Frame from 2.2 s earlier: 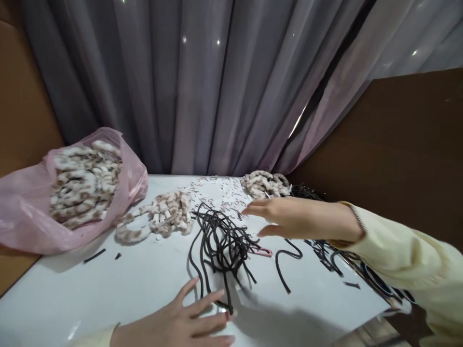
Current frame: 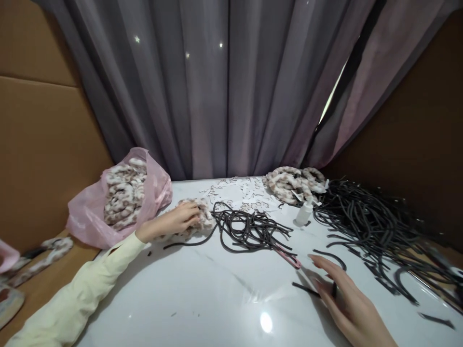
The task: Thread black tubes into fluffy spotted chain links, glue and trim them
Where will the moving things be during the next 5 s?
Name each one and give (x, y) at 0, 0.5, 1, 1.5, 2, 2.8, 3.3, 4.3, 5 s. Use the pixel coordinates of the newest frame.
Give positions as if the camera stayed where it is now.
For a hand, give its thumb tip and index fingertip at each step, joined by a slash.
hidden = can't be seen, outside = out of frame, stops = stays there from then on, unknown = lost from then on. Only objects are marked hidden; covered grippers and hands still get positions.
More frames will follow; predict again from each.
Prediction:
fluffy spotted chain link: (198, 220) (201, 244) (214, 273) (218, 274) (215, 284) (212, 283) (214, 286) (227, 300) (212, 282)
left hand: (201, 217)/(198, 222) (207, 219)/(203, 225) (229, 243)/(228, 252) (229, 252)/(228, 260) (229, 248)/(226, 257) (230, 244)/(224, 256) (228, 243)/(224, 255) (226, 265)/(233, 269) (234, 255)/(222, 274)
right hand: (320, 282)/(313, 259) (251, 264)/(245, 240) (235, 252)/(238, 250) (233, 255)/(237, 256) (237, 264)/(231, 264) (240, 269)/(229, 266) (239, 256)/(235, 263) (230, 256)/(243, 253) (243, 256)/(240, 263)

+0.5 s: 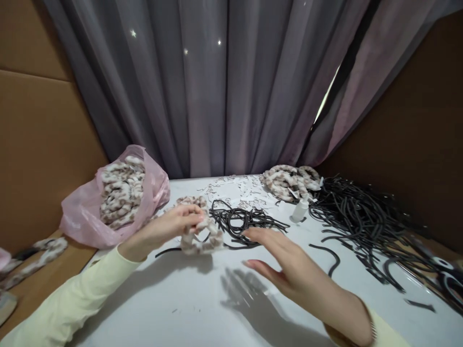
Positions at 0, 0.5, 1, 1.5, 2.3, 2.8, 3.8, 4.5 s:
fluffy spotted chain link: (202, 241) (215, 269) (219, 270) (216, 279) (214, 278) (215, 281) (228, 294) (214, 277)
left hand: (208, 217)/(203, 222) (230, 239)/(229, 248) (229, 248)/(229, 256) (229, 244)/(226, 253) (231, 241)/(224, 253) (229, 239)/(225, 251) (227, 260)/(233, 264) (234, 250)/(223, 270)
right hand: (252, 258)/(245, 236) (235, 248)/(239, 246) (233, 251)/(237, 251) (238, 260)/(232, 260) (241, 264)/(230, 262) (239, 251)/(236, 258) (231, 252)/(243, 249) (243, 251)/(241, 259)

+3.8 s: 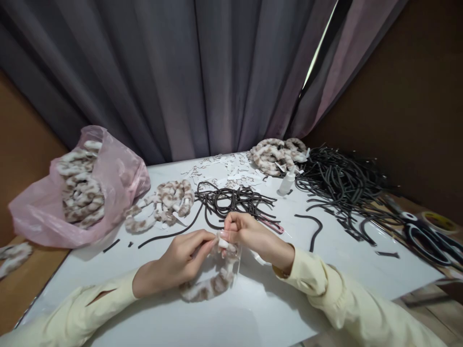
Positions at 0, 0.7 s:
fluffy spotted chain link: (213, 276) (196, 262)
left hand: (212, 243)/(218, 245) (218, 233)/(208, 252)
right hand: (214, 234)/(228, 229) (227, 232)/(225, 240)

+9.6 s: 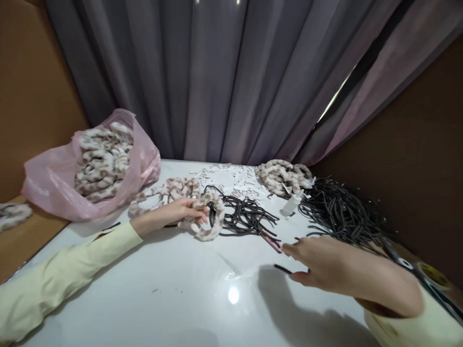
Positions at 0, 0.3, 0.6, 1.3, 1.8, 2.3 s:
fluffy spotted chain link: (208, 218) (195, 233) (199, 231) (199, 254) stops
curved black tube: (285, 270) (297, 272) (309, 266) (250, 238) (225, 227) hidden
left hand: (205, 214)/(208, 215) (191, 213)/(197, 215) (189, 216)/(199, 218) (216, 221)/(218, 227) (215, 212)/(223, 225) (222, 224)/(221, 228)

